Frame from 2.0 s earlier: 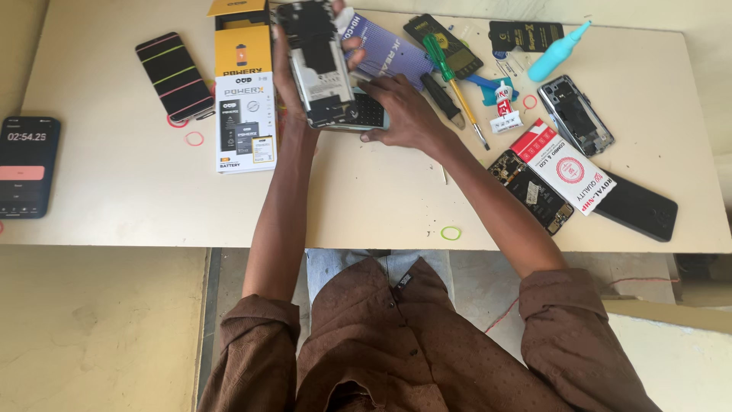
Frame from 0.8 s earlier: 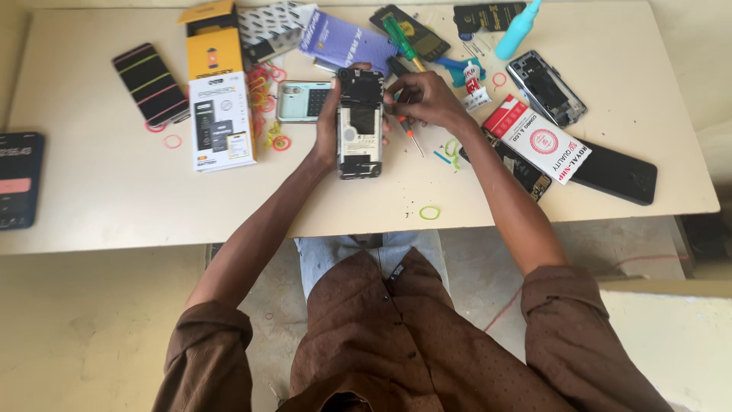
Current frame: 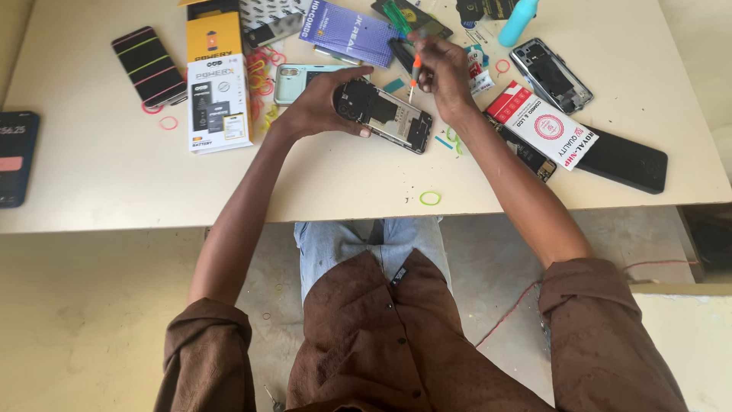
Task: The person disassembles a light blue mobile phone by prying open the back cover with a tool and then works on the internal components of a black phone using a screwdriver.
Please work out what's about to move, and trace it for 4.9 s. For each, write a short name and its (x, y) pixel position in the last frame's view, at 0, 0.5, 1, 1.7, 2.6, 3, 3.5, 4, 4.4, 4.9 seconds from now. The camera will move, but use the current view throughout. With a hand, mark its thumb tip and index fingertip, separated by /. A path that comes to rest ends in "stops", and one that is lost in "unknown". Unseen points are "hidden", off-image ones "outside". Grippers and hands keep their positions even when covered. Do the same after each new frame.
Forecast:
orange-handled screwdriver: (415, 71) (399, 65) (397, 72) (381, 86) (373, 81) (375, 86) (373, 86) (371, 83) (373, 82) (371, 76)
left hand: (367, 140)/(369, 74) (372, 152)/(377, 98) (355, 139)/(381, 97) (365, 89)/(373, 65) (376, 75)/(385, 62) (376, 79)/(380, 64) (374, 79)/(379, 64) (372, 73)/(374, 61) (372, 71)/(376, 59) (367, 58)/(376, 59)
right hand: (417, 49)/(410, 44) (397, 50)/(399, 52) (391, 67)/(396, 64) (377, 80)/(382, 74) (363, 90)/(371, 76) (365, 96)/(379, 92) (359, 98)/(371, 75) (365, 96)/(371, 73) (364, 96)/(373, 71) (365, 90)/(379, 55)

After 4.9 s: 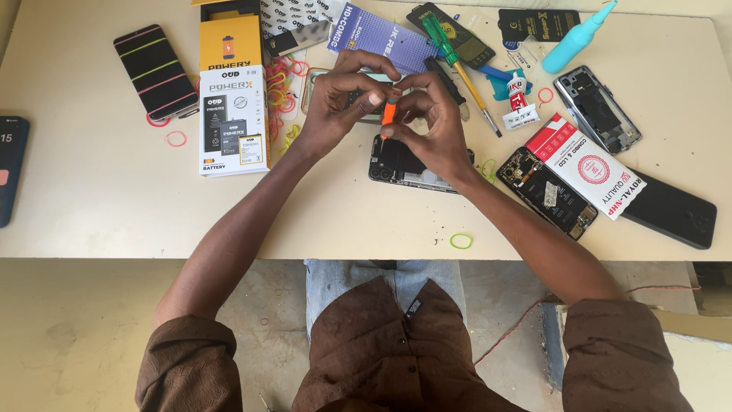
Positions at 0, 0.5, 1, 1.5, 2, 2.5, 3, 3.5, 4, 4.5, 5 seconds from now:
orange-handled screwdriver: (388, 116) (387, 117) (385, 117) (388, 118) (387, 118) (386, 117) (386, 119) (385, 120) (383, 116) (414, 106) (417, 123)
right hand: (380, 129)/(397, 90) (382, 134)/(401, 89) (384, 126)/(401, 89) (385, 133)/(393, 87) (382, 133)/(392, 91) (377, 138)/(390, 91) (375, 138)/(393, 89) (374, 134)/(392, 90) (376, 131)/(390, 96) (417, 127)/(414, 100) (496, 72)/(489, 64)

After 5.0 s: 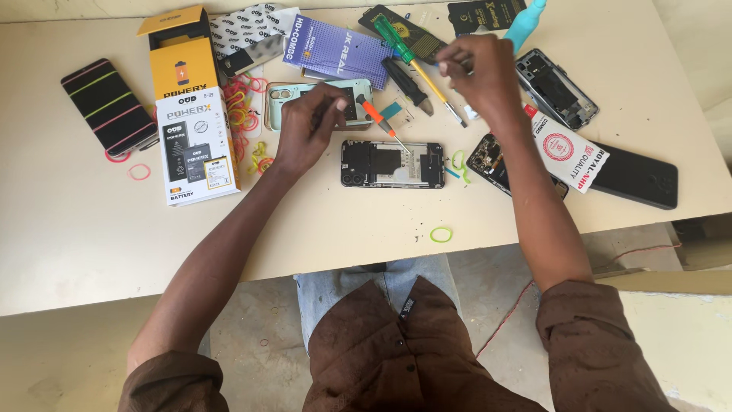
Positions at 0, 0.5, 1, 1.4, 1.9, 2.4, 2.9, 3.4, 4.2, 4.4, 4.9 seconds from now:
light blue phone back cover: (320, 104) (320, 104) (320, 104) (302, 83) (312, 98) (308, 98) stops
orange-handled screwdriver: (380, 120) (380, 120) (380, 120) (380, 120) (380, 120) (380, 120) (375, 190) (343, 138) (344, 128) stops
purple screen protector packet: (337, 50) (337, 50) (322, 54) (365, 44) (390, 82) stops
black tweezers: hidden hidden hidden hidden hidden hidden (392, 41) (403, 75) (370, 150) (366, 147) (364, 151)
black packet with gold shield logo: (405, 35) (405, 35) (405, 35) (389, 31) (375, 28) (397, 33) stops
left hand: (342, 103)/(342, 101) (342, 99)/(338, 114) (371, 142)/(355, 144) (346, 105)/(338, 106) (334, 93)/(325, 114) (363, 138)/(346, 131) (374, 200)/(363, 183) (348, 144)/(345, 134) (335, 159)/(343, 149) (336, 159)/(344, 155) (337, 163)/(345, 158)
right hand: (445, 68)/(437, 61) (411, 99)/(419, 85) (345, 63)/(353, 15) (387, 33)/(394, 25) (387, 32)/(388, 18) unknown

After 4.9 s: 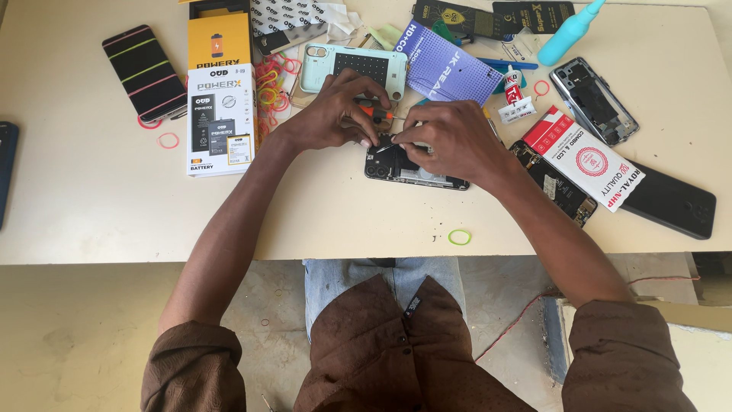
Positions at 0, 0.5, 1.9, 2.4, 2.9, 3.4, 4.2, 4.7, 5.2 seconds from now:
light blue phone back cover: (353, 72) (353, 72) (353, 72) (361, 77) (358, 87) (360, 84) (364, 83) (359, 79) (343, 78)
orange-handled screwdriver: (379, 113) (375, 111) (375, 115) (375, 115) (375, 115) (375, 115) (375, 115) (395, 80) (387, 100)
black tweezers: (398, 141) (396, 148) (403, 157) (398, 87) (387, 74) (387, 78) hidden hidden (456, 118)
left hand: (368, 150)/(377, 146) (368, 151)/(376, 146) (368, 154)/(375, 148) (353, 86)/(347, 38) (353, 84)/(358, 68) (354, 86)/(362, 75) (351, 84)/(359, 71) (354, 63)/(361, 37) (365, 78)/(375, 42)
right hand: (409, 143)/(401, 142) (407, 154)/(403, 146) (404, 159)/(400, 151) (404, 90)/(400, 82) (400, 79)/(392, 68) (395, 78)/(390, 65) (408, 109)/(406, 103) (402, 107)/(398, 94) (383, 122)/(388, 83)

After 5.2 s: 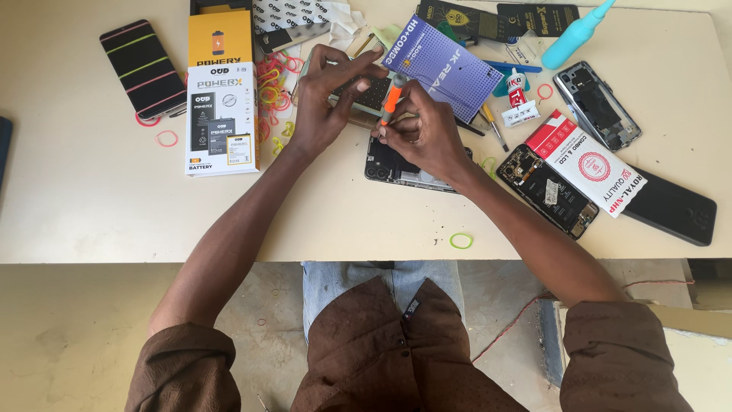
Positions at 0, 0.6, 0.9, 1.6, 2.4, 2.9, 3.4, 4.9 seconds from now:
orange-handled screwdriver: (390, 105) (381, 114) (380, 116) (383, 113) (373, 104) (374, 106) (373, 106) (379, 100)
left hand: (368, 83)/(378, 47) (381, 91)/(391, 50) (389, 105)/(393, 88) (388, 103)/(389, 95) (371, 76)/(373, 83) (370, 77)/(374, 83) (366, 73)/(373, 80) (364, 103)/(385, 73)
right hand: (386, 127)/(391, 88) (378, 132)/(385, 99) (372, 136)/(381, 104) (375, 128)/(372, 110) (364, 118)/(373, 101) (370, 117)/(365, 87) (370, 118)/(367, 79) (371, 112)/(380, 79)

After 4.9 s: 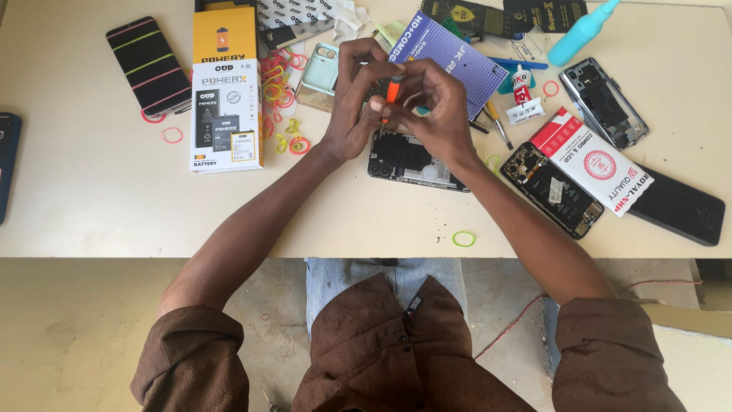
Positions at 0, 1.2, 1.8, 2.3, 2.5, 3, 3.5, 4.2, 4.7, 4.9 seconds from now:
orange-handled screwdriver: (391, 97) (388, 100) (388, 100) (388, 97) (388, 97) (425, 76) (426, 90) stops
black tweezers: (476, 126) (476, 126) (476, 126) (476, 126) (476, 126) hidden hidden (447, 94) (453, 103) (439, 126)
left hand: (377, 100)/(397, 71) (375, 104)/(397, 70) (348, 80)/(395, 68) (345, 82)/(392, 64) (345, 78)/(392, 62) (364, 63)/(382, 46) (394, 120)/(389, 116) (377, 129)/(386, 127) stops
right hand: (382, 109)/(391, 77) (375, 113)/(387, 85) (387, 106)/(389, 82) (381, 111)/(382, 88) (383, 107)/(381, 85) (417, 91)/(424, 58) (431, 118)/(435, 104) (452, 104)/(447, 97) (440, 92)/(422, 80) (436, 127)/(416, 100)

